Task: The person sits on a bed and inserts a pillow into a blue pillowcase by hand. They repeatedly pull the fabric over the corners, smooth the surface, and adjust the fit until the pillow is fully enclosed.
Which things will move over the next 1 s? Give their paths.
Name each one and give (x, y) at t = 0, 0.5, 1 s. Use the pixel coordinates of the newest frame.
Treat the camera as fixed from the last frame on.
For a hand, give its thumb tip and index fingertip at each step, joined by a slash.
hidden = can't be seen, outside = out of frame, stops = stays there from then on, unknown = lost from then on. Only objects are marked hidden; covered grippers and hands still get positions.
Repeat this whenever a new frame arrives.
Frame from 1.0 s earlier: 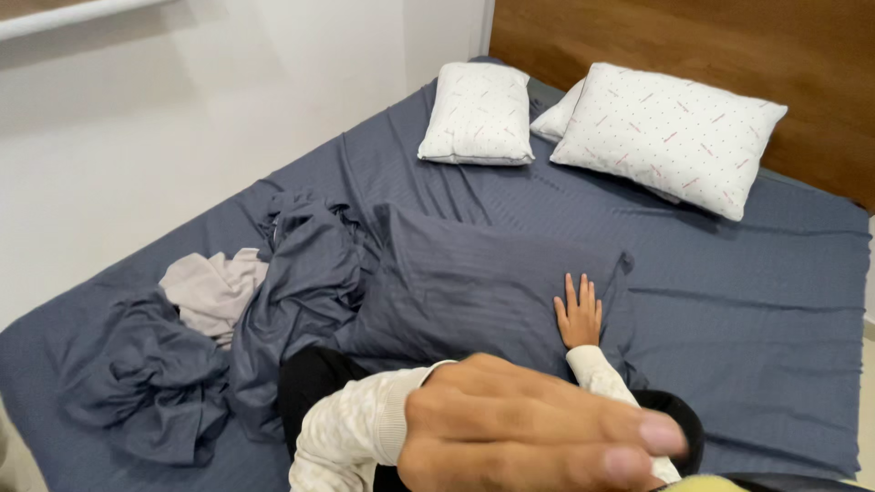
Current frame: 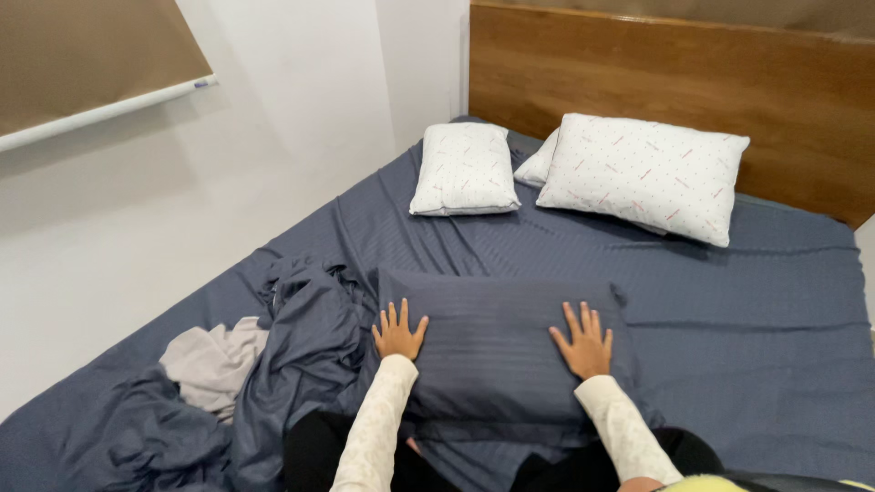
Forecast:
left hand: (425, 320)/(402, 300) (391, 303)/(389, 306) (372, 311)/(375, 318)
right hand: (549, 331)/(566, 301) (591, 310)/(600, 315) (653, 325)/(636, 337)

